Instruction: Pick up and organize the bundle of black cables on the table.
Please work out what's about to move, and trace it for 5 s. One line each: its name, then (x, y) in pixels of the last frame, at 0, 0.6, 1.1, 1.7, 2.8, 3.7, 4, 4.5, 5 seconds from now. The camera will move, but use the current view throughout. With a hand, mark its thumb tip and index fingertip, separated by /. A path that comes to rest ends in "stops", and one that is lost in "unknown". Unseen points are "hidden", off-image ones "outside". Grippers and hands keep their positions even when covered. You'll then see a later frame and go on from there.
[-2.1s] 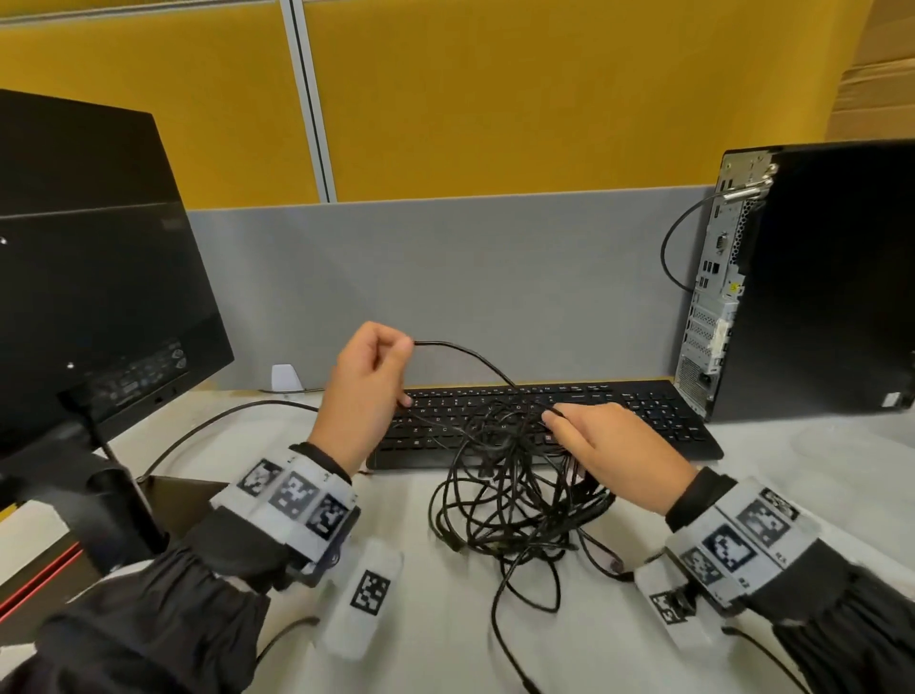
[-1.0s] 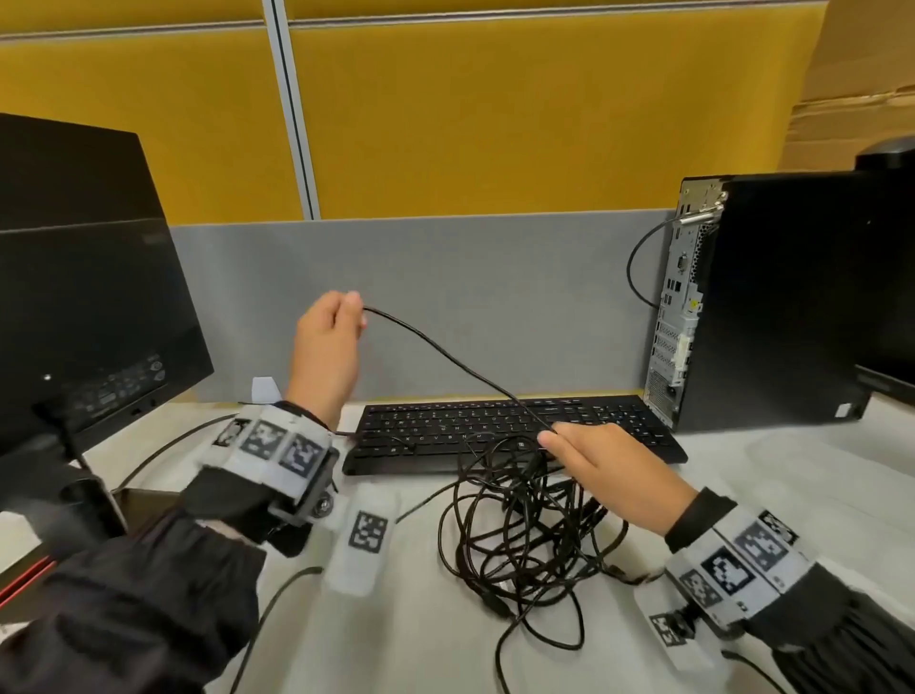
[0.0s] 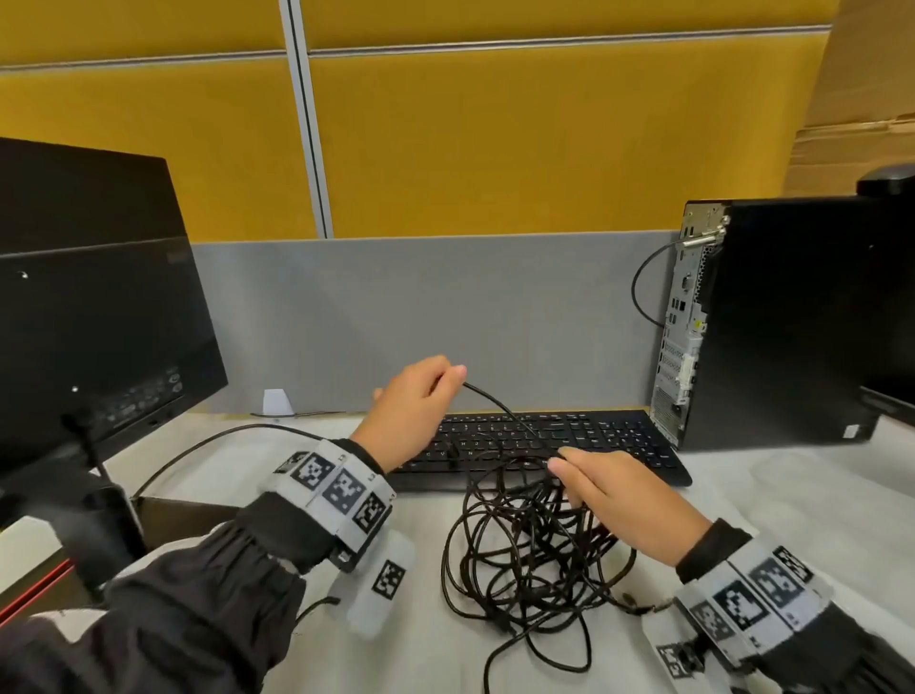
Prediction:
tangled bundle of black cables: (529, 551) (518, 551) (516, 546) (519, 545) (530, 549) (508, 533) (511, 534) (520, 557) (524, 564)
single black cable: hidden hidden hidden hidden hidden hidden hidden (452, 409) (374, 524)
left hand: (465, 362)/(449, 393) (533, 420)/(504, 431) (531, 438)/(500, 446) (463, 380)/(462, 402) (546, 455)/(515, 461) (490, 408)/(483, 446) (490, 441)/(502, 425) (445, 401)/(451, 414) (408, 438)/(422, 457)
right hand: (550, 458)/(569, 491) (534, 469)/(561, 498) (534, 453)/(525, 465) (544, 469)/(546, 491) (547, 467)/(553, 485) (525, 449)/(546, 475) (511, 445)/(495, 455) (564, 542)/(566, 537) (556, 636)/(535, 518)

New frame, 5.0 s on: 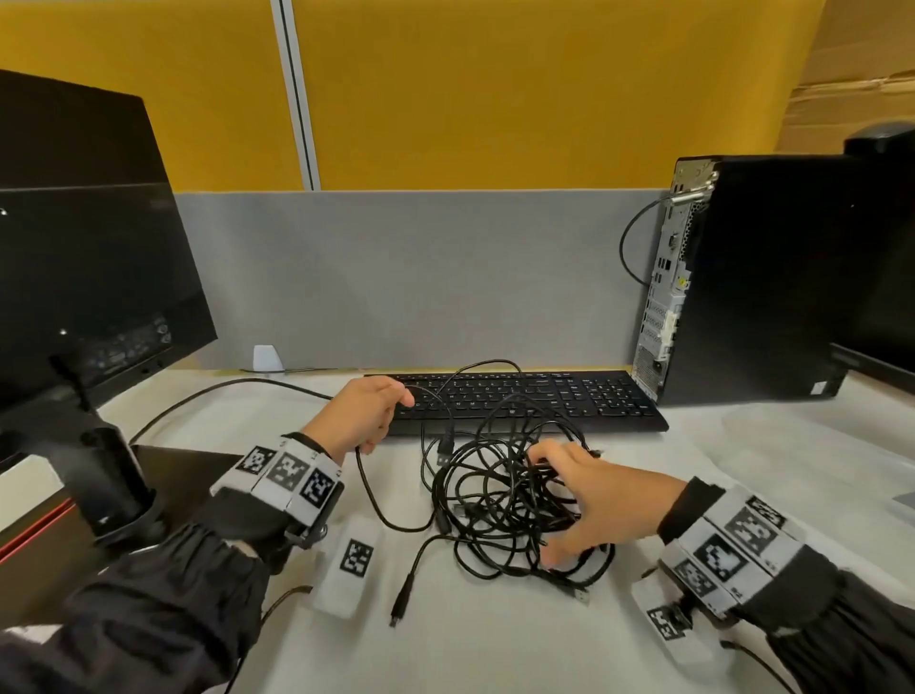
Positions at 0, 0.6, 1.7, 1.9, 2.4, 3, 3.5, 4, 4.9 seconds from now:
tangled bundle of black cables: (508, 501) (593, 455) (630, 327) (656, 310) (671, 334) (620, 460) (561, 492) (551, 440) (518, 472)
single black cable: (366, 465) (346, 488) (482, 508) (470, 488) (390, 429) (364, 328) (371, 304) (353, 313) (593, 326)
left hand: (398, 386)/(412, 403) (332, 372)/(346, 389) (541, 442)/(560, 471) (505, 416)/(515, 465) (400, 357)/(406, 385) (273, 233)/(280, 237) (269, 182)/(281, 191) (305, 262)/(314, 263) (535, 420)/(549, 404)
right hand: (536, 561)/(519, 461) (607, 435)/(610, 421) (666, 328)/(678, 353) (690, 322)/(695, 338) (715, 338)/(729, 361) (641, 417)/(630, 412) (496, 437)/(492, 419) (516, 295)/(523, 328) (615, 268)/(600, 295)

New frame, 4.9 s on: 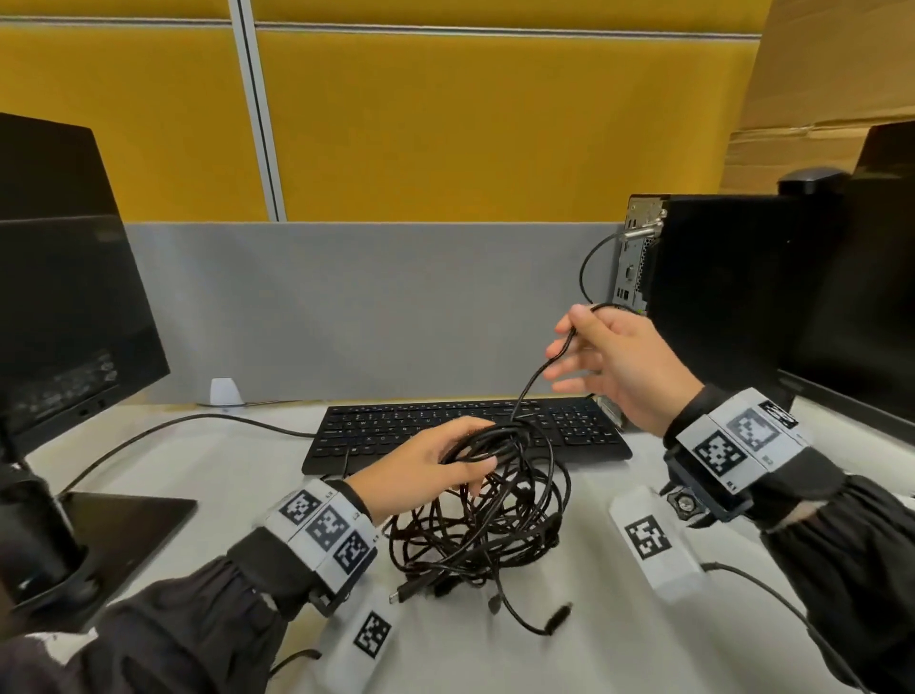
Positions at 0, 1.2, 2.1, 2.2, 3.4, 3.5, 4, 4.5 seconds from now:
tangled bundle of black cables: (479, 512) (449, 521) (446, 493) (444, 488) (423, 482) (421, 483) (434, 480) (445, 486)
single black cable: (550, 361) (406, 332) (271, 389) (266, 391) (253, 386) (281, 384) (368, 388) (349, 418)
left hand: (495, 457)/(510, 440) (394, 388)/(398, 425) (375, 372)/(375, 419) (370, 366)/(366, 418) (348, 362)/(348, 411) (354, 368)/(368, 407) (434, 449)/(381, 416) (437, 448)/(378, 425)
right hand: (569, 304)/(556, 331) (486, 491)/(486, 488) (471, 502)/(502, 430) (473, 496)/(507, 432) (509, 433)/(497, 434) (512, 428)/(502, 434) (502, 427)/(493, 433) (520, 413)/(523, 424)

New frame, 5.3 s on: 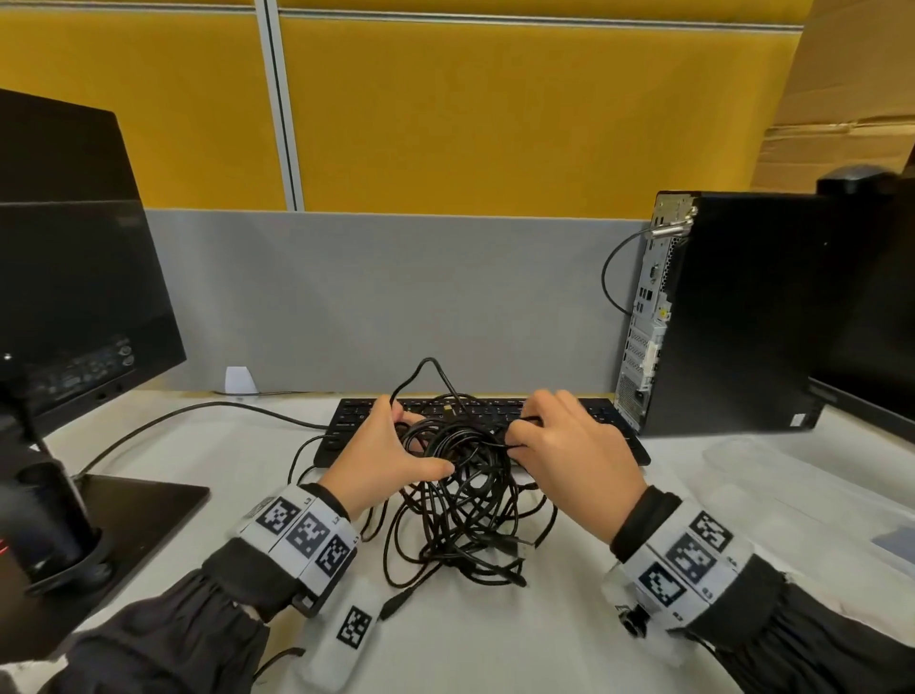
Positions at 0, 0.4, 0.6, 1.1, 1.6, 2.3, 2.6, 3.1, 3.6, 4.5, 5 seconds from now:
tangled bundle of black cables: (460, 494) (475, 482) (455, 503) (449, 503) (439, 514) (558, 545) (605, 547) (588, 556) (594, 559) (533, 523) (539, 530)
single black cable: (415, 379) (413, 375) (401, 380) (408, 372) (388, 378) (254, 351) (282, 454) (287, 506) (275, 490) stops
left hand: (458, 462)/(419, 413) (458, 453)/(427, 406) (445, 472)/(400, 419) (441, 456)/(417, 408) (436, 325)/(453, 392) (249, 211)/(270, 265) (293, 345)/(272, 359) (309, 461)/(290, 441) (578, 562)/(559, 484) (463, 469)/(452, 481) (479, 476)/(471, 497)
right hand: (514, 473)/(522, 462) (511, 405)/(513, 418) (622, 337)/(610, 345) (583, 401)/(605, 427) (438, 449)/(439, 411) (545, 484)/(577, 491) (600, 486)/(617, 488) (583, 479)/(580, 483) (604, 495)/(600, 457) (600, 450)/(604, 440) (583, 413)/(585, 455)

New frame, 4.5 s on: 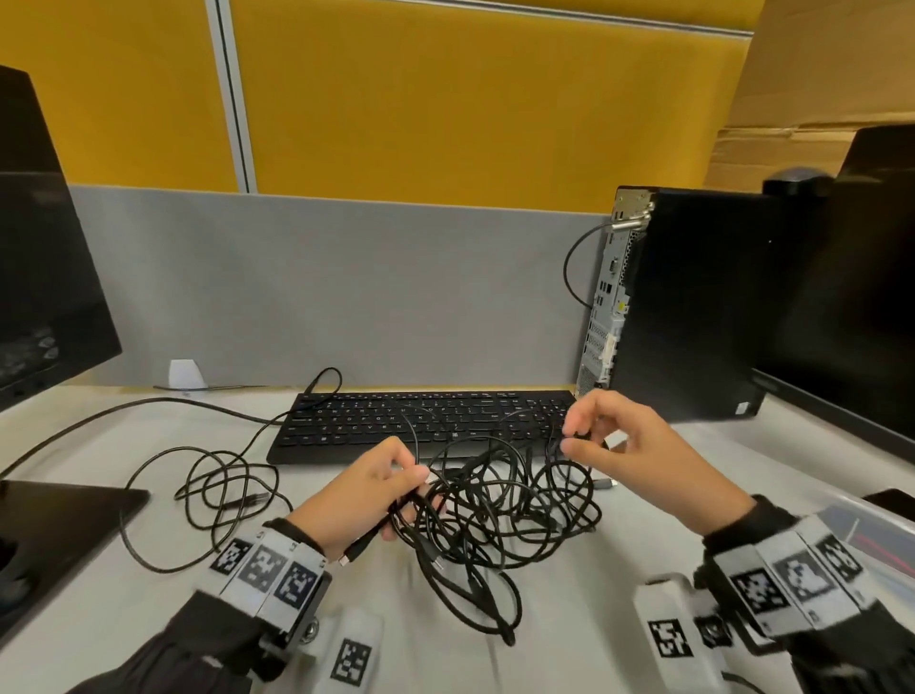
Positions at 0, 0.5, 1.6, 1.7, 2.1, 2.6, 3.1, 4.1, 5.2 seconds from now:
tangled bundle of black cables: (493, 515) (499, 523) (479, 545) (474, 543) (457, 506) (456, 475) (470, 455) (477, 533) (481, 521)
left hand: (424, 463)/(412, 475) (439, 470)/(431, 491) (486, 510)/(485, 495) (472, 508)/(474, 485) (440, 453)/(439, 416) (446, 431)/(447, 406) (458, 448)/(448, 392) (440, 407)/(430, 446) (389, 222)/(426, 228)
right hand: (559, 441)/(563, 431) (543, 404)/(544, 446) (699, 302)/(641, 320) (748, 298)/(701, 315) (623, 429)/(614, 405) (458, 464)/(448, 497) (492, 446)/(466, 395) (521, 447)/(510, 454) (478, 399)/(484, 444)

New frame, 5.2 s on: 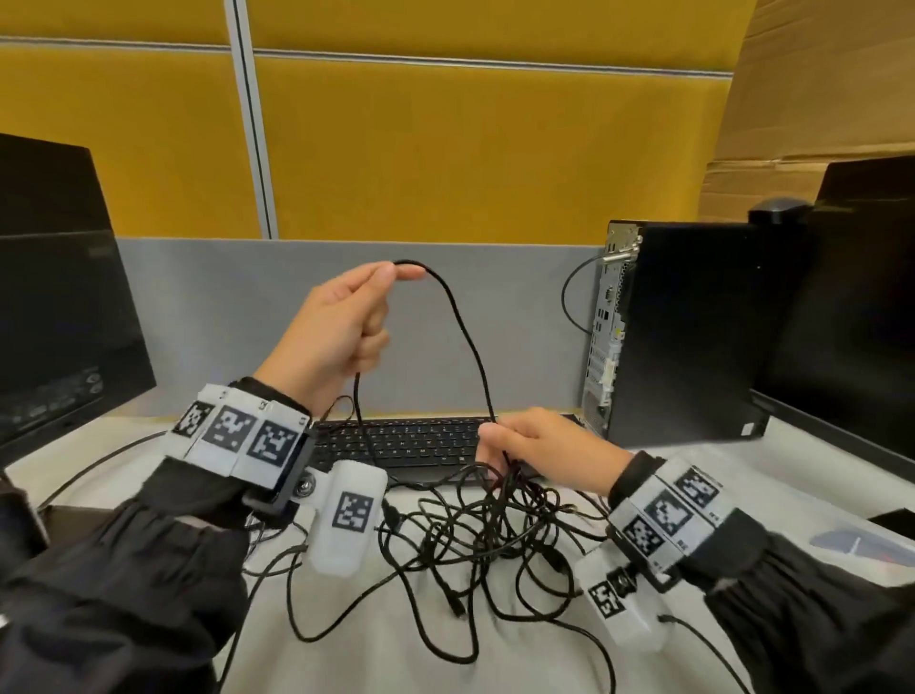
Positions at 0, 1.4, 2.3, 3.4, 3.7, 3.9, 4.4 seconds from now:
tangled bundle of black cables: (479, 537) (504, 552) (486, 553) (454, 527) (460, 525) (459, 528) (487, 481)
left hand: (392, 268)/(424, 272) (517, 456)/(508, 485) (454, 356)/(453, 346) (404, 457)/(400, 483) (421, 453)/(413, 473) (426, 465)/(405, 488) (448, 474)/(417, 496)
right hand: (476, 423)/(482, 465) (586, 158)/(556, 201) (427, 431)/(436, 453) (644, 271)/(639, 292) (513, 445)/(526, 449) (497, 495)/(501, 474) (600, 270)/(612, 305)

